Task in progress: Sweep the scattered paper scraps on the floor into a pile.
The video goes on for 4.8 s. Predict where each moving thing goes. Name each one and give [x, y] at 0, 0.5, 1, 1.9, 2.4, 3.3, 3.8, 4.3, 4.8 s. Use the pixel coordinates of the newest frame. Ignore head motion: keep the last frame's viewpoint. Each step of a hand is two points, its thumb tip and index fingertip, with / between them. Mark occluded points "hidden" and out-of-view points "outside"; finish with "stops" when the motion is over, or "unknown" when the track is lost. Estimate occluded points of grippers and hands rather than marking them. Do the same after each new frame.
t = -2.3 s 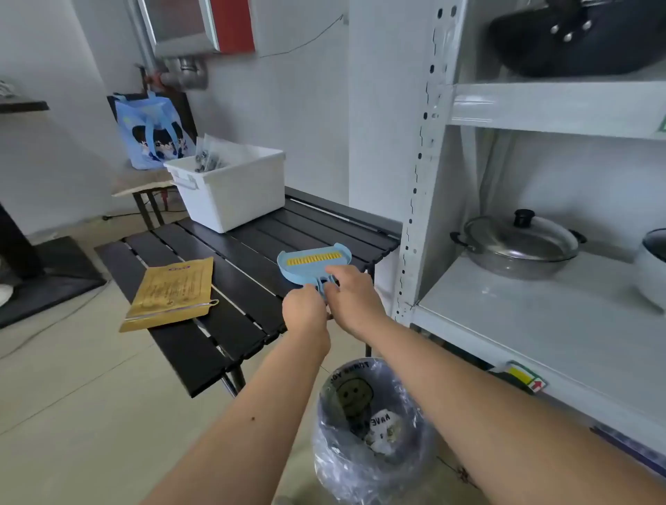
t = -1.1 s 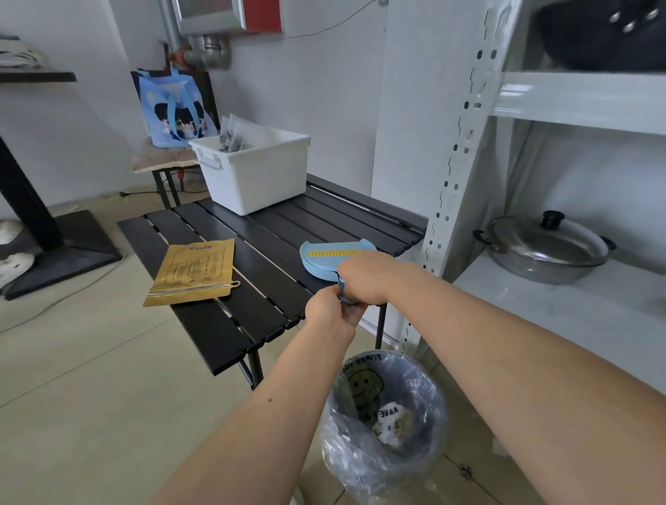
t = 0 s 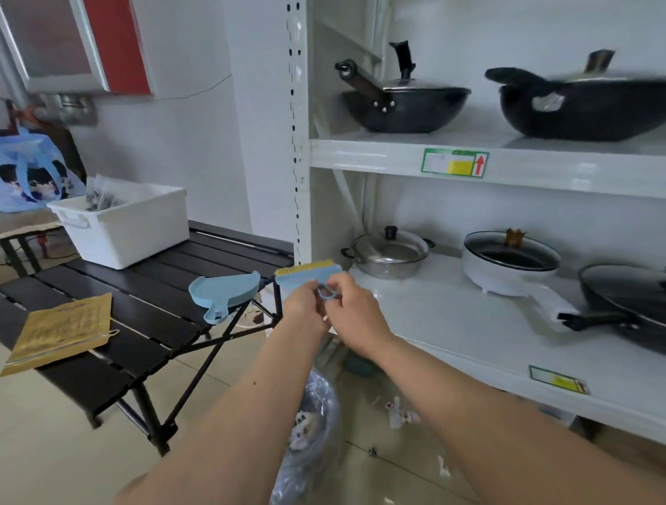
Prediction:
small blue broom with yellow bristles: [310, 277] [419, 277] [467, 342] [419, 408] [422, 405] [389, 408] [416, 426] [408, 395] [425, 426]
left hand: [321, 284]/[332, 285] [421, 298]/[432, 305] [424, 331]/[436, 339] [418, 345]/[412, 334] stops
right hand: [331, 295]/[324, 284] [429, 308]/[419, 316] [478, 379]/[471, 381] [444, 432]/[438, 439] [437, 426]/[430, 430] [403, 419]/[402, 412] [434, 436]/[430, 432] [424, 403]/[417, 400] [439, 439]/[438, 433]

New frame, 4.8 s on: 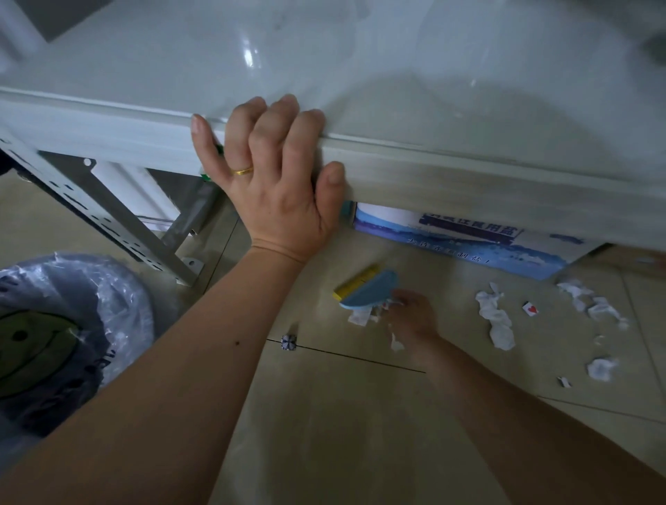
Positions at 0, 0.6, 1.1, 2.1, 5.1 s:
small blue broom with yellow bristles: [367, 288] [288, 341] [388, 325] [447, 316] [471, 347]
left hand: [323, 150]/[306, 113] [324, 147]/[310, 112] [317, 148]/[301, 113] [489, 169]/[470, 133] [439, 163]/[416, 120]
right hand: [389, 305]/[387, 293] [325, 337]/[311, 325] [420, 327]/[406, 317] [487, 324]/[475, 310] [508, 353]/[511, 350]

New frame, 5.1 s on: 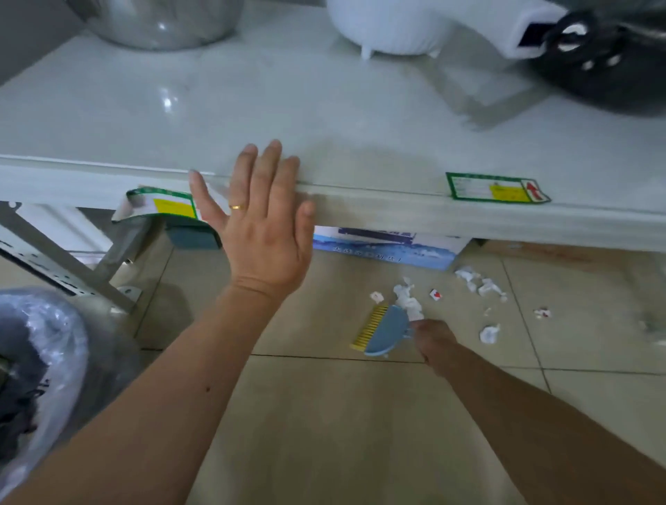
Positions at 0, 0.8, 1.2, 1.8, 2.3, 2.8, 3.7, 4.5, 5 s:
small blue broom with yellow bristles: [383, 330] [440, 307] [525, 286] [509, 264] [500, 303] [505, 300] [558, 303] [546, 328] [473, 301]
left hand: [300, 191]/[287, 160] [442, 191]/[432, 169] [562, 194]/[556, 163] [558, 201]/[540, 179] [559, 201]/[541, 178] [554, 201]/[540, 180] [557, 201]/[541, 179] [487, 211]/[497, 165] [452, 208]/[443, 173]
right hand: [413, 331]/[410, 327] [433, 327]/[425, 324] [469, 309]/[461, 299] [501, 272]/[493, 274] [474, 311]/[467, 316] [458, 302]/[450, 310] [540, 308]/[535, 317] [530, 342]/[521, 348] [463, 309]/[452, 316]

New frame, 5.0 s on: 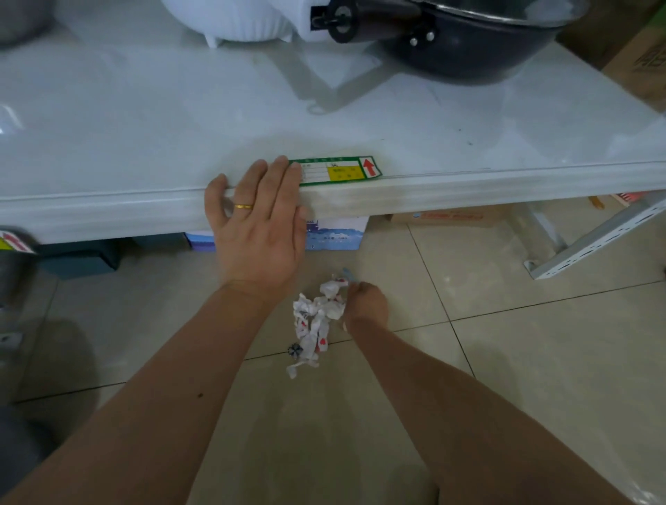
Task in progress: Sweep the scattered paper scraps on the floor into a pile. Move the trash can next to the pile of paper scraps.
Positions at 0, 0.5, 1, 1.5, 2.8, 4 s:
small blue broom with yellow bristles: [348, 277] [331, 297] [373, 316] [341, 320] [392, 326] [392, 326]
trash can with smiley-face plastic liner: [16, 453] [16, 453] [16, 453] [16, 453] [16, 453] [117, 351]
left hand: [291, 195]/[283, 161] [292, 192]/[285, 161] [295, 200]/[286, 166] [295, 201]/[286, 167] outside outside
right hand: [359, 284]/[355, 292] [320, 308]/[319, 315] [362, 325]/[359, 331] [334, 336]/[335, 333] [29, 377]/[35, 331] [120, 367]/[122, 311]

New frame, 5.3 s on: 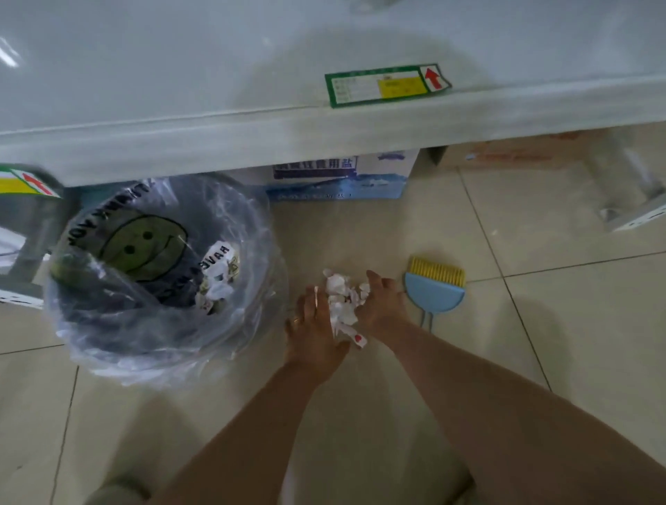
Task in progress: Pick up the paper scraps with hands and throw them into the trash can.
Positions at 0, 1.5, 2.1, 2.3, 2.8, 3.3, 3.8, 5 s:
pile of white paper scraps: [342, 305] [318, 238] [189, 263] [200, 276] stops
left hand: [348, 336]/[317, 284] [300, 249]/[307, 226] [160, 284]/[140, 215] [169, 284]/[157, 217] [323, 270]/[319, 217] [327, 301]/[332, 277] [331, 287]/[328, 275] [335, 325]/[336, 326]
right hand: [362, 304]/[369, 269] [315, 231]/[315, 227] [179, 282]/[180, 208] [197, 260]/[183, 208] [331, 257]/[325, 217] [365, 306]/[353, 280] [335, 291]/[329, 273] [336, 326]/[339, 325]

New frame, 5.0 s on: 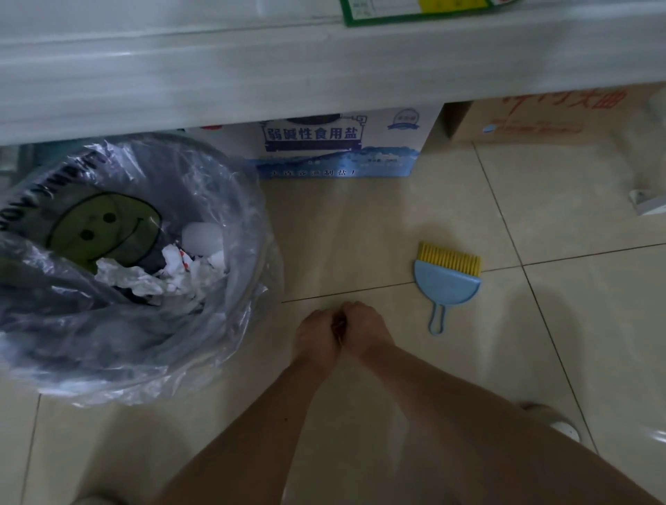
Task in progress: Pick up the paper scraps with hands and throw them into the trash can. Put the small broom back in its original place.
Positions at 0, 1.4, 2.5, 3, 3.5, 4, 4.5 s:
trash can with smiley-face plastic liner: [135, 266] [135, 266] [7, 341] outside outside stops
left hand: [336, 320]/[336, 319] [96, 272]/[36, 192] outside outside outside [376, 247]/[317, 194] [420, 278]/[387, 243]
right hand: [337, 321]/[340, 319] [155, 261]/[156, 164] outside outside outside [385, 267]/[387, 198] [420, 288]/[425, 258]

